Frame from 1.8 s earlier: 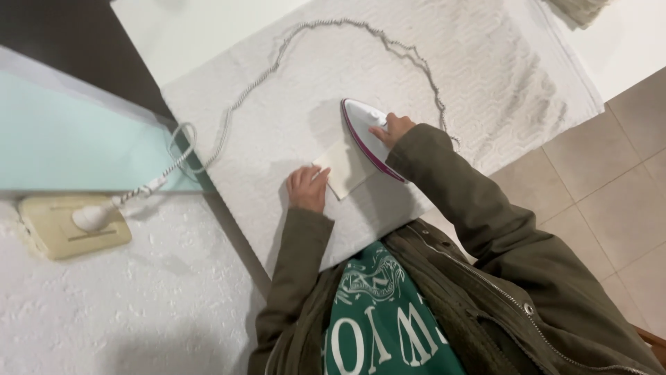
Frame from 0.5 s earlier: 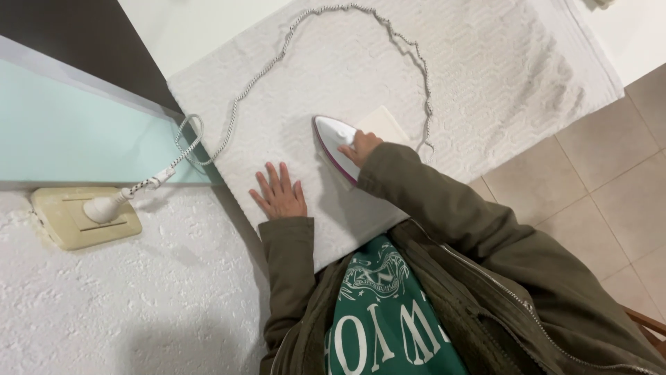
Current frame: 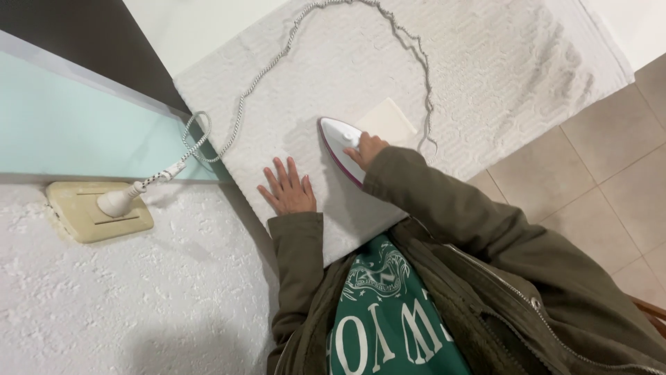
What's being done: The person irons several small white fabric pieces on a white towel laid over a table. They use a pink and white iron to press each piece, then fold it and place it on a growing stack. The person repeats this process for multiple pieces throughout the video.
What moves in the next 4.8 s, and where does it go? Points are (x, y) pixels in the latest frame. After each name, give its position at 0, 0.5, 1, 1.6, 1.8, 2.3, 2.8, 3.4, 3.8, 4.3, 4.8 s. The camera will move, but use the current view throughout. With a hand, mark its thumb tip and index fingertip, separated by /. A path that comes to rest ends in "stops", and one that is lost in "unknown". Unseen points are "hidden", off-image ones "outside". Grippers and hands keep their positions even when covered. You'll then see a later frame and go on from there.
pink and white iron: (349, 151) (340, 147) (344, 156) (346, 157) (341, 155) (339, 156) (342, 159) (344, 156) (348, 146) (383, 134) (398, 133)
left hand: (306, 177)/(289, 159) (305, 177)/(289, 159) (305, 180)/(289, 161) (305, 181)/(289, 162) (305, 182)/(288, 163) (304, 182)/(287, 164) (304, 182)/(287, 164) (302, 183)/(286, 164) (315, 188)/(309, 166) outside (363, 148)/(364, 136)
right hand: (345, 151)/(364, 146) (338, 149)/(358, 146) (341, 152)/(360, 147) (342, 156)/(361, 150) (339, 154)/(359, 151) (335, 155)/(355, 150) (340, 158)/(359, 152) (340, 153)/(360, 148) (346, 151)/(366, 146) (377, 127)/(399, 125) (395, 127)/(419, 126)

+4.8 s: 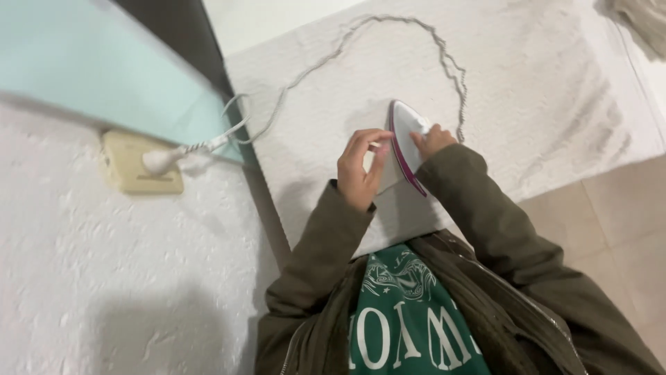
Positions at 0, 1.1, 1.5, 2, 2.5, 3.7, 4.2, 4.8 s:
pink and white iron: (413, 144) (430, 129) (462, 104) (489, 121) stops
small white fabric piece: (387, 173) (387, 173) (386, 146) (376, 144) (365, 125) (408, 100) stops
small white fabric piece: hidden hidden hidden hidden hidden outside outside (448, 188)
left hand: (385, 145)/(387, 134) (382, 162)/(378, 135) (361, 150)/(352, 133) (356, 149)/(344, 139) (336, 133)/(328, 120) (368, 121)/(340, 102) (558, 146)/(574, 77) (394, 193)/(387, 185)
right hand: (411, 137)/(434, 139) (429, 123)/(447, 125) (461, 96)/(480, 95) (400, 115)/(398, 97) (395, 80)/(400, 85) outside (579, 93)/(570, 85) (459, 155)/(461, 153)

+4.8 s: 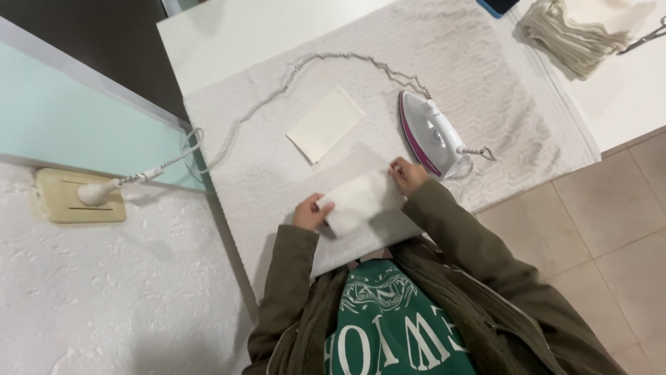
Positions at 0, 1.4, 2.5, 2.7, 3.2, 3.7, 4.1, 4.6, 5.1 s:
pink and white iron: (431, 135) (405, 151) (356, 194) (347, 193) (348, 204) (347, 197) (351, 212) (354, 218) (342, 206)
small white fabric piece: (361, 199) (364, 182) stops
left hand: (333, 206)/(329, 199) (325, 190)/(326, 179) (318, 207)/(307, 187) (318, 209)/(306, 190) (316, 211)/(302, 189) (319, 210)/(307, 189) (311, 205)/(302, 185) stops
right hand: (389, 170)/(392, 168) (405, 154)/(416, 152) (357, 192)/(374, 189) (346, 194)/(364, 191) (347, 201)/(365, 195) (347, 201)/(366, 195) (347, 207)/(366, 202) (352, 218)/(371, 211) (344, 206)/(364, 203)

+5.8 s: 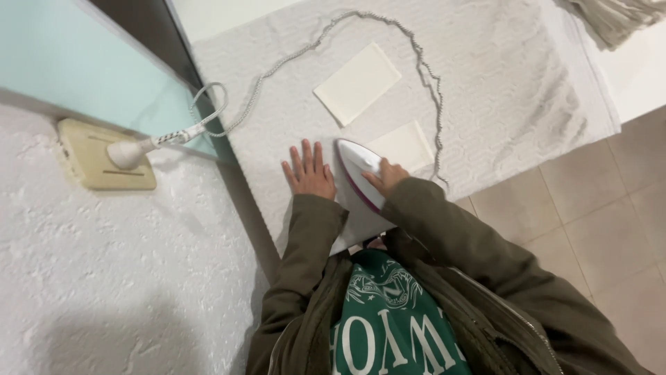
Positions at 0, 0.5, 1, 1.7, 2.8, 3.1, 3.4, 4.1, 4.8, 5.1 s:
pink and white iron: (363, 174) (368, 174) (381, 187) (386, 176) (393, 158) (393, 158) (397, 149) (405, 135) (419, 137) (418, 135)
left hand: (325, 166)/(317, 142) (328, 167)/(319, 143) (327, 168)/(317, 144) (329, 168)/(318, 144) (368, 166)/(354, 142) (369, 165)/(358, 140) (369, 164)/(358, 138) stops
right hand: (364, 177)/(381, 169) (369, 175)/(388, 172) (380, 187)/(397, 182) (387, 173)/(406, 171) (393, 154)/(412, 156) (396, 153)/(411, 158) (396, 141)/(416, 145) (406, 129)/(424, 137) (419, 124)/(439, 126) (420, 125)/(438, 130)

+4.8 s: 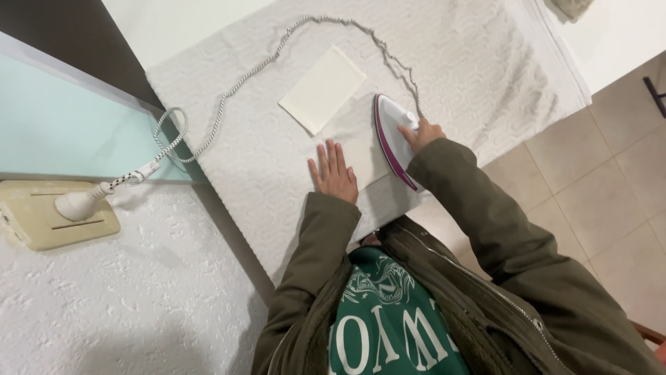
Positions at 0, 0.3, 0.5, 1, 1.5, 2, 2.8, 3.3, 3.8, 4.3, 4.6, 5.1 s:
pink and white iron: (399, 139) (397, 136) (397, 136) (401, 136) (392, 157) (342, 180) (336, 172) (352, 177) (355, 162) (368, 155) (378, 146) (432, 118)
small white fabric piece: (364, 156) (364, 156) (364, 156) (364, 156) (364, 156) (364, 156) (364, 156) (364, 156) (364, 156) (364, 156) (364, 156) (413, 179)
left hand: (350, 169)/(336, 144) (349, 168)/(335, 143) (349, 168)/(336, 143) (349, 168)/(336, 143) (306, 184)/(289, 162) (301, 190)/(282, 170) (300, 192)/(287, 170) (300, 193)/(286, 171) (328, 177)/(313, 153) (331, 173)/(319, 148) (332, 173)/(319, 148) (340, 164)/(326, 152)
right hand: (398, 126)/(418, 125) (398, 126)/(418, 129) (397, 126)/(417, 129) (401, 124)/(420, 126) (393, 162)/(407, 149) (343, 181)/(358, 172) (339, 178)/(358, 172) (352, 177)/(369, 172) (357, 162)/(375, 162) (366, 146)/(384, 147) (377, 138)/(395, 140) (435, 109)/(455, 103)

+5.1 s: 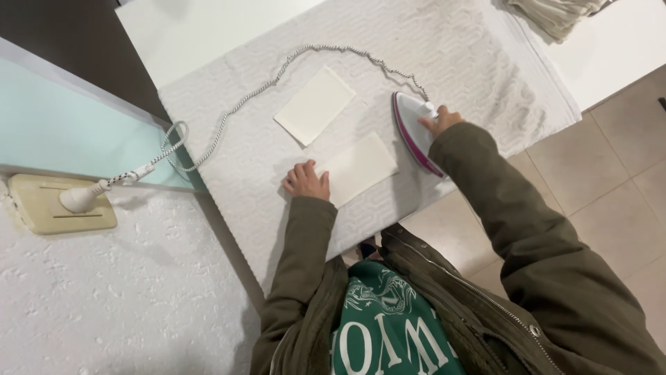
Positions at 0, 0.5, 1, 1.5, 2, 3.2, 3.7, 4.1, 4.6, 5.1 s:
small white fabric piece: (357, 169) (362, 165) (273, 88) (286, 93) (288, 70) (311, 92) (297, 107) (287, 111) stops
stack of cream fabric pieces: (557, 14) (557, 14) (557, 14) (557, 14) (557, 14) (557, 14) outside outside (493, 19) (495, 22)
left hand: (327, 174)/(313, 164) (327, 169)/(323, 168) (292, 143)/(285, 133) (298, 127)/(309, 119) (281, 106)/(283, 100) (288, 108)/(274, 102) (282, 122)/(258, 111) (268, 139)/(239, 135) (268, 131)/(241, 119) (261, 126)/(239, 114)
right hand: (417, 121)/(438, 115) (358, 163)/(340, 137) (315, 131)/(316, 125) (346, 96)/(320, 119) (323, 70)/(329, 52) (510, 55)/(524, 32) (531, 11)/outside outside (480, 63)/(489, 23) (476, 20)/(481, 24)

